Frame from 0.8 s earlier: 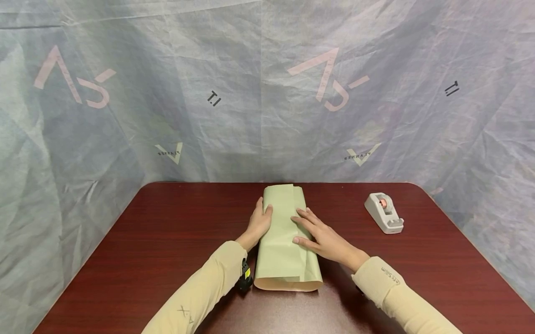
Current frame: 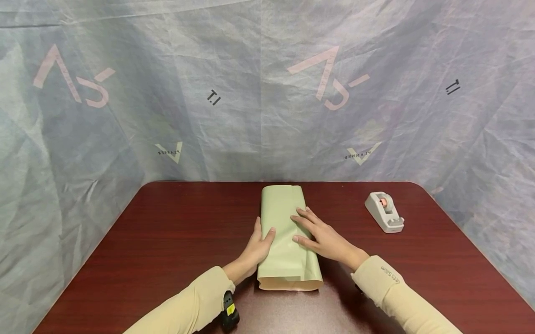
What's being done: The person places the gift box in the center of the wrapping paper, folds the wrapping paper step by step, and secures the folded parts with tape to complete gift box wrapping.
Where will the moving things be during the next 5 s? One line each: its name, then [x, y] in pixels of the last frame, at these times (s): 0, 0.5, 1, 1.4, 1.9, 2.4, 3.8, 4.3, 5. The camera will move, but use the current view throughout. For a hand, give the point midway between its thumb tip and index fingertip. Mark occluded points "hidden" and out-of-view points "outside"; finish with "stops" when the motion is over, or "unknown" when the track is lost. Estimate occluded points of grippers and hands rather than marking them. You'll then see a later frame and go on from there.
right hand: [293, 229] [294, 229] [294, 228] [295, 227] [300, 221] [349, 205] [398, 220] [396, 222] [400, 216]

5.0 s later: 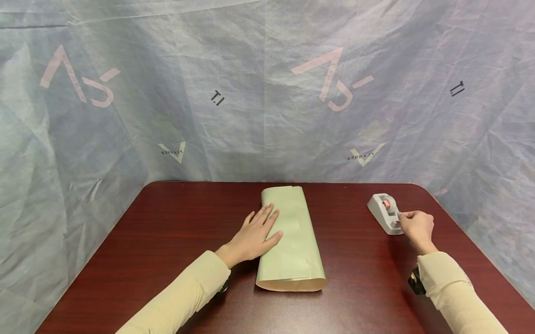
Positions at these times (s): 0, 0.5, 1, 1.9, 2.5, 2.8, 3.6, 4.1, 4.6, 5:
piece of clear tape: [398, 215] [399, 216] [401, 219] [402, 224] [402, 225] [403, 226] [400, 226] [400, 227] [410, 229] [400, 212]
right hand: [403, 218] [404, 219] [407, 222] [406, 228] [406, 231] [405, 231] [407, 236] [407, 234] [417, 234] [402, 213]

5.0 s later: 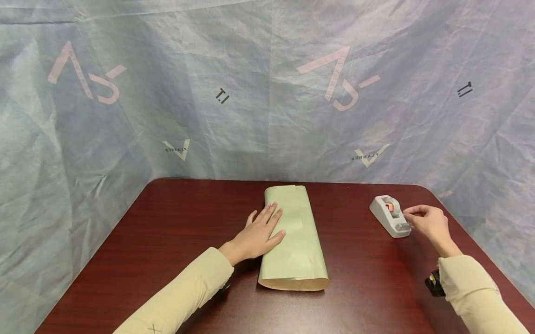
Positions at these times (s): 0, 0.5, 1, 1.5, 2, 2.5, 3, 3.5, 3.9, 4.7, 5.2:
piece of clear tape: [405, 213] [363, 211] [332, 212] [310, 217] [304, 218] [302, 219] [301, 219] [302, 220] [302, 221] hidden hidden
right hand: [406, 215] [365, 208] [334, 213] [310, 218] [305, 219] [303, 220] [301, 219] [305, 221] [306, 220] [305, 240] [303, 239]

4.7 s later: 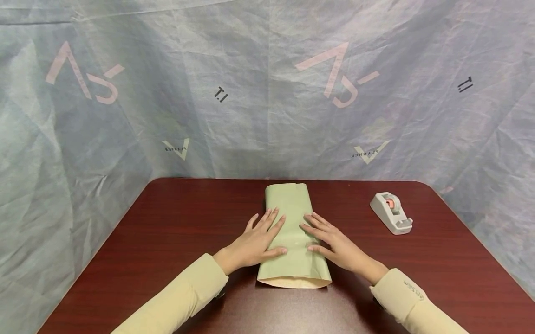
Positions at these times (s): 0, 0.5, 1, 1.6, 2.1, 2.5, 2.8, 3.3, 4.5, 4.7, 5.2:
right hand: [305, 238] [303, 237] [302, 237] [302, 237] [302, 237] [303, 234] [304, 233] [304, 233] [305, 233] [310, 233] [315, 250]

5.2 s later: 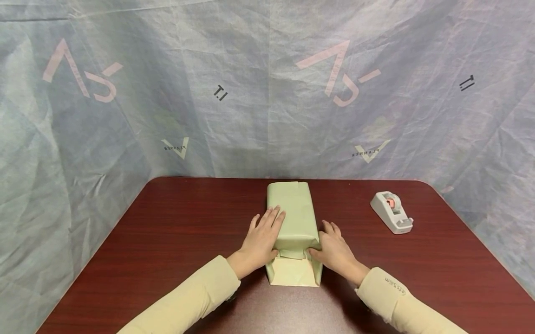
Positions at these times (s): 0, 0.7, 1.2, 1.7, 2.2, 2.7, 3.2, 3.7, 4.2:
right hand: [315, 250] [318, 247] [320, 252] [320, 256] [322, 261] [321, 262] [322, 257] [323, 270] [317, 251]

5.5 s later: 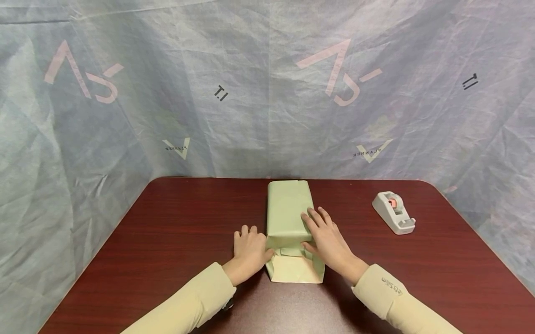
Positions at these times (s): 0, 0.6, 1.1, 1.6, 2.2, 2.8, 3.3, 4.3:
left hand: [268, 252] [268, 262] [270, 269] [274, 231] [284, 231] unknown

